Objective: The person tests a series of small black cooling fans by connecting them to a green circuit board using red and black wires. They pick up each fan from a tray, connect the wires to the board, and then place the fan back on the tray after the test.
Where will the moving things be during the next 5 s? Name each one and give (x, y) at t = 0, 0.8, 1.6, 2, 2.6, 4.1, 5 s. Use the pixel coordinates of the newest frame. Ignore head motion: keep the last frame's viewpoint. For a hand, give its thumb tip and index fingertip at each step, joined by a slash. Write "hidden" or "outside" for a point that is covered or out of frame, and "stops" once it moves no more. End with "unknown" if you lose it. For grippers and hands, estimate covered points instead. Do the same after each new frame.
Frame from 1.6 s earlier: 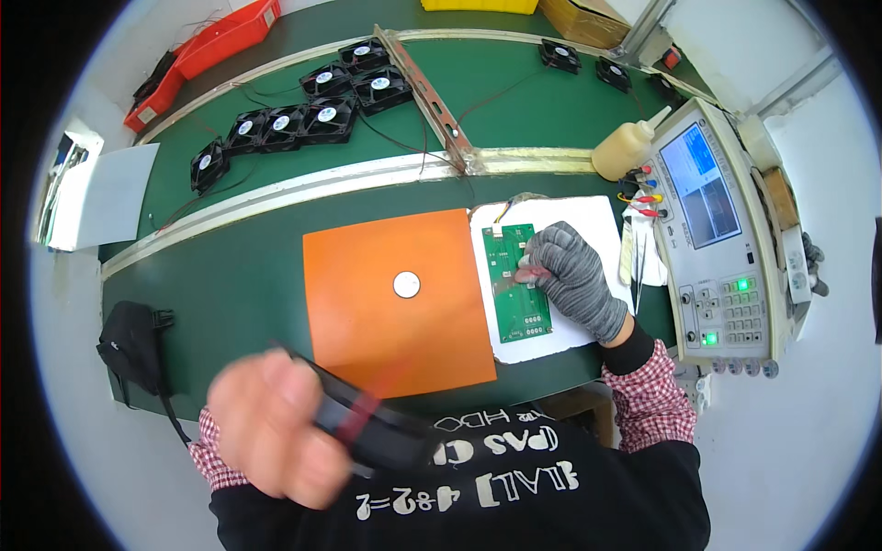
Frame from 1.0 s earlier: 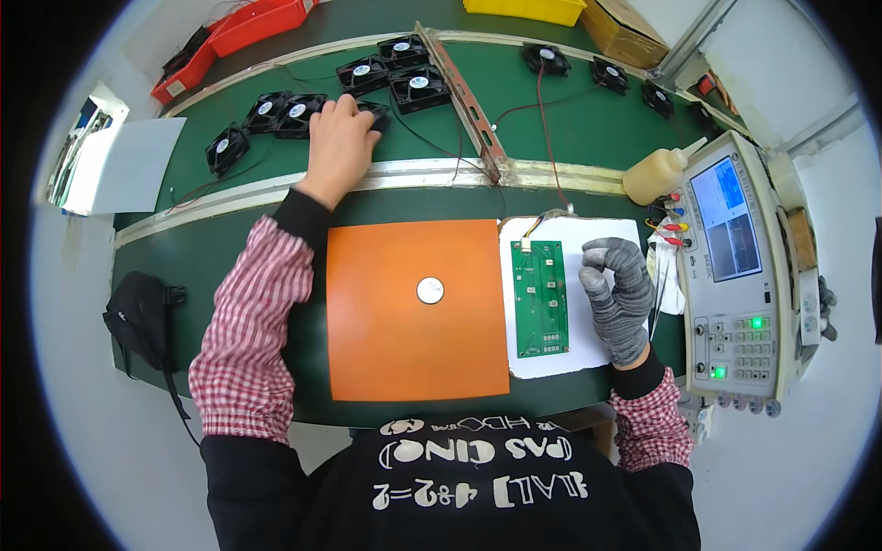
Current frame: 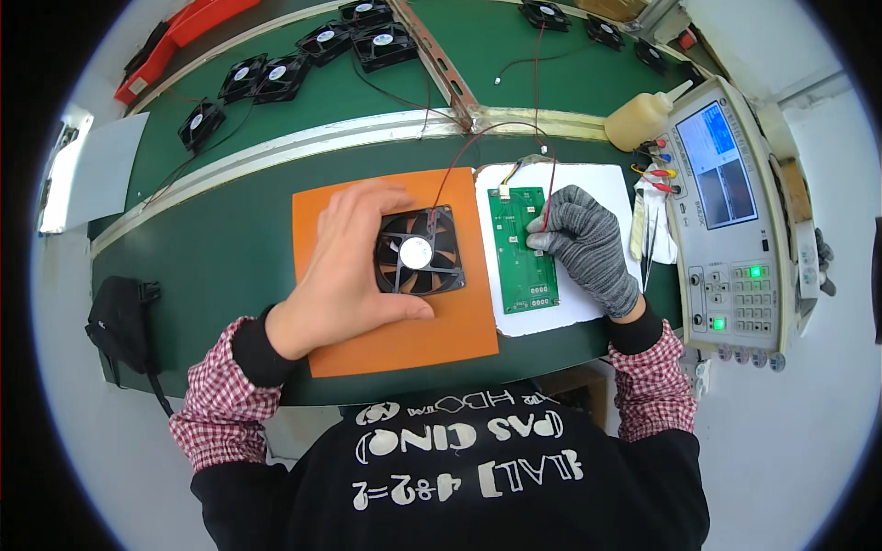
small black cooling fan: (418, 251) (328, 420) (571, 11) stops
small black cooling fan: (384, 45) (384, 45) (429, 81) (393, 258) (412, 239) (629, 37) (629, 37)
small black cooling fan: (280, 77) (280, 77) (280, 77) (280, 77) (280, 77) (370, 74) (411, 262)
left hand: (419, 304)/(411, 206) (382, 465)/(349, 301) (424, 112)/(430, 45) (371, 293)/(418, 276) (390, 270)/(397, 193) (384, 104)/(353, 57) (360, 244)/(397, 210)
right hand: (534, 242)/(535, 229) (531, 244)/(535, 230) (563, 214)/(583, 182) (537, 263)/(522, 249) (524, 245)/(534, 232) (544, 222)/(561, 206) (529, 244)/(535, 230)

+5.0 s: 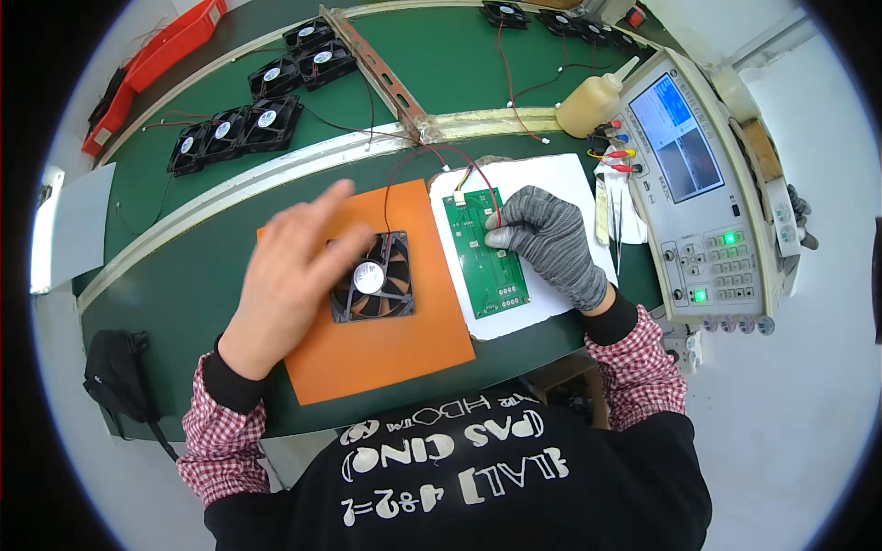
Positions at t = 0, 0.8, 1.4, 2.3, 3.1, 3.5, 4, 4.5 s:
small black cooling fan: (372, 277) (335, 457) (309, 445) (473, 183) (503, 21) stops
small black cooling fan: (270, 123) (270, 123) (270, 123) (270, 123) (319, 88) (131, 362) (353, 318) (391, 333)
pale utility knife: (602, 209) (602, 209) (602, 209) (602, 209) (582, 194) (574, 189) (568, 206) (456, 331)
round white fan label sticker: hidden hidden hidden hidden hidden hidden (359, 312) (391, 330)
left hand: (324, 265)/(353, 228) (354, 435)/(303, 492) (259, 384)/(190, 357) (462, 245)/(463, 64) (308, 125)/(307, 81) (158, 407)/(111, 261) (316, 329)/(316, 283) (388, 373)/(381, 288)
right hand: (491, 241)/(495, 227) (483, 249)/(491, 237) (483, 250)/(496, 239) (491, 243)/(499, 230) (592, 200)/(598, 189) (567, 222)/(573, 205) (585, 220)/(576, 190) (451, 342)/(447, 302)

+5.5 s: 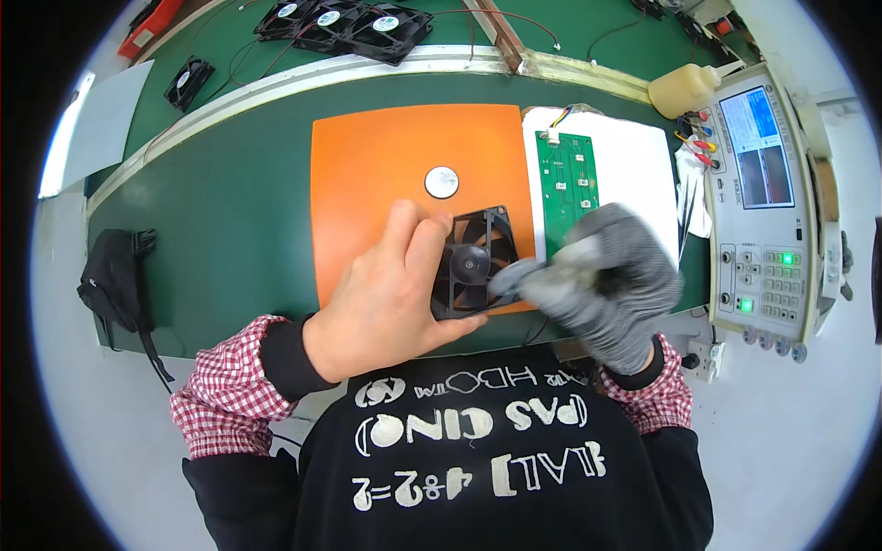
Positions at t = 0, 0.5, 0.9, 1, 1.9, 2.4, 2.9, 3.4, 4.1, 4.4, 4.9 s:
small black cooling fan: (470, 262) (477, 256) (468, 259) (468, 259) (473, 257) (471, 264) (472, 264) (476, 264) (225, 20) (438, 190) (482, 195)
pale utility knife: (549, 269) (552, 281) (509, 309) (508, 309) (564, 241) (522, 261) (519, 257) (595, 226) (669, 195) stops
round white fan label sticker: (507, 280) (491, 286) (457, 320) (457, 320) (518, 240) (475, 268) (474, 265) (479, 267) (474, 235) (472, 221) (469, 197)
left hand: (466, 311)/(448, 216) (462, 283)/(451, 280) (452, 260)/(446, 234) (454, 258)/(445, 232) (458, 322)/(470, 261) (453, 321)/(428, 269) (454, 322)/(441, 262) (453, 319)/(460, 271) (231, 67)/(207, 12) (439, 248)/(446, 143) (451, 266)/(475, 138)
right hand: (526, 280)/(565, 255) (498, 310)/(542, 276) (476, 329)/(499, 300) (477, 326)/(497, 299) (542, 257)/(556, 224) (508, 277)/(511, 245) (507, 276)/(511, 247) (546, 282)/(530, 240) (580, 262)/(570, 239) (595, 190)/(589, 175) (587, 194)/(570, 170)

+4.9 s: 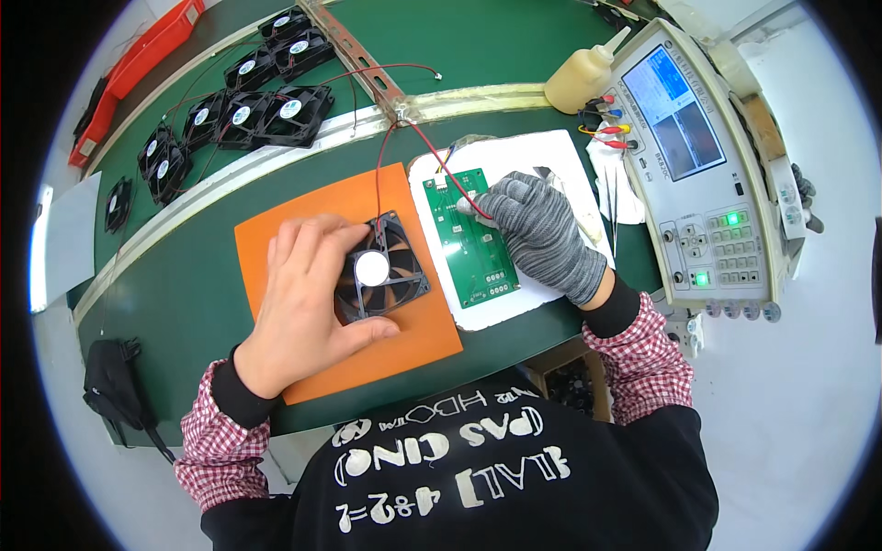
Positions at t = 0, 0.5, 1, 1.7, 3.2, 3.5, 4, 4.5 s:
small black cooling fan: (378, 266) (381, 499) (324, 453) (568, 1) stops
small black cooling fan: (294, 114) (294, 114) (294, 114) (418, 285) (215, 411) (179, 491) outside outside
small black cooling fan: (244, 120) (244, 120) (244, 120) (244, 120) (244, 120) (244, 120) (292, 99) (79, 130)
left hand: (377, 330)/(360, 213) (346, 475)/(308, 405) (338, 369)/(252, 359) (365, 320)/(366, 314) (254, 413)/(306, 308) (265, 497)/(201, 431) (301, 121)/(285, 121) (110, 127)/(109, 149)
right hand: (495, 224)/(468, 207) (483, 221)/(470, 210) (489, 224)/(485, 216) (468, 272)/(449, 226) (490, 223)/(479, 213) (489, 224)/(478, 214) (491, 208)/(496, 169) (504, 423)/(488, 412)

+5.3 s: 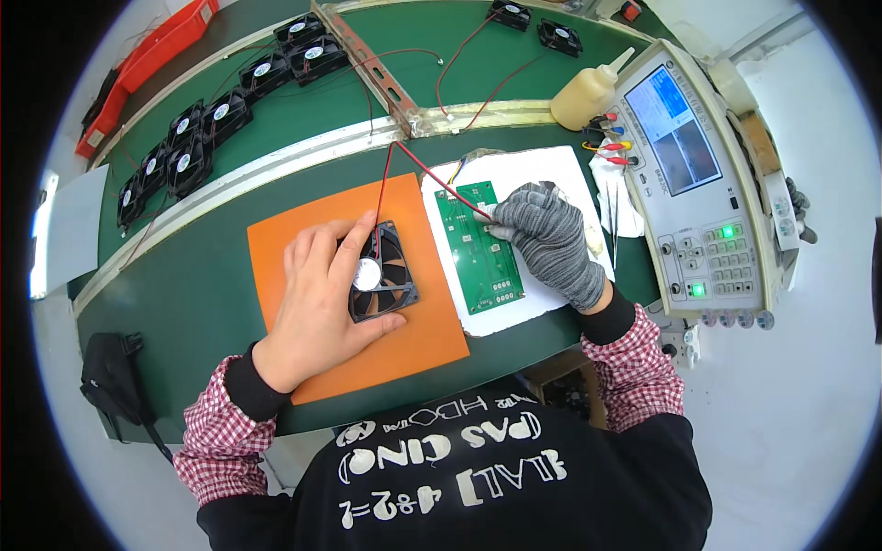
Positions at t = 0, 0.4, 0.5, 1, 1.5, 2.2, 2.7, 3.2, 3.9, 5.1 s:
small black cooling fan: (375, 273) (383, 304) (387, 437) (322, 358) (515, 4) stops
small black cooling fan: (317, 56) (317, 56) (317, 56) (317, 56) (319, 62) (171, 188) (368, 275) (283, 492) (471, 36) (522, 7)
small black cooling fan: (226, 116) (226, 116) (226, 116) (226, 116) (226, 116) (226, 116) (226, 116) (226, 116) (226, 116) (354, 277)
left hand: (391, 322)/(373, 215) (386, 345)/(366, 274) (380, 425)/(350, 358) (379, 382)/(253, 283) (323, 84)/(316, 79) (160, 158)/(154, 160) (389, 331)/(377, 225) (242, 507)/(347, 433) (373, 81)/outside (376, 313)/(353, 211)
right hand: (497, 231)/(484, 216) (494, 238)/(477, 227) (491, 236)/(475, 224) (492, 234)/(486, 224) (502, 219)/(509, 194) (498, 318)/(489, 308) (483, 236)/(499, 224) (482, 239)/(498, 229) (498, 227)/(511, 212) (494, 229)/(486, 219)

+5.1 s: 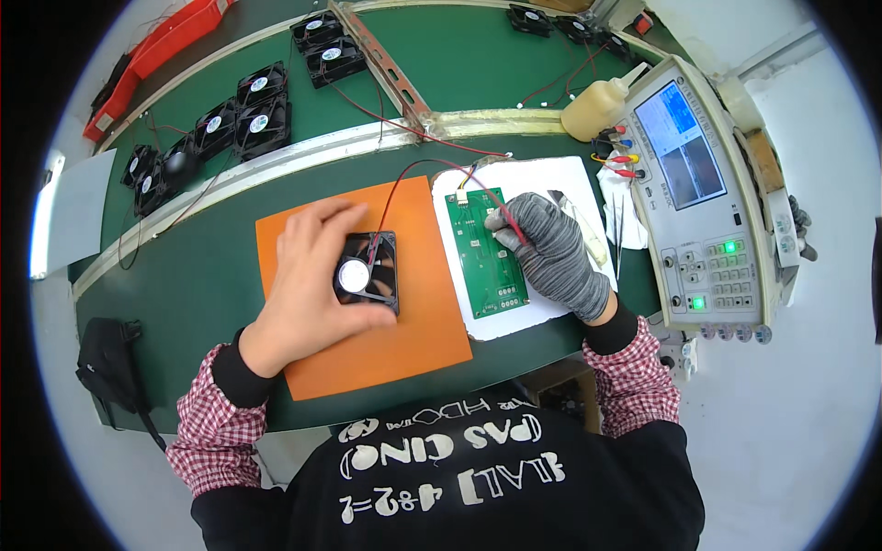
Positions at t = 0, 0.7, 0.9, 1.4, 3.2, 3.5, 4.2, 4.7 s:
small black cooling fan: (364, 273) (369, 278) (383, 307) (312, 422) (530, 22) stops
small black cooling fan: (262, 127) (262, 127) (262, 127) (262, 127) (377, 278) (376, 282) (377, 379) (497, 10)
small black cooling fan: (335, 59) (335, 59) (335, 59) (335, 59) (335, 59) (335, 59) (335, 59) (361, 108)
left hand: (384, 309)/(367, 208) (384, 332)/(381, 210) (391, 355)/(372, 270) (321, 397)/(266, 353) (382, 332)/(388, 224) (391, 325)/(388, 227) (245, 336)/(183, 281) (398, 155)/(374, 169)
right hand: (502, 234)/(495, 224) (489, 243)/(504, 229) (487, 248)/(500, 233) (490, 246)/(498, 230) (494, 242)/(494, 228) (499, 242)/(491, 233) (492, 246)/(491, 236) (502, 246)/(530, 178)

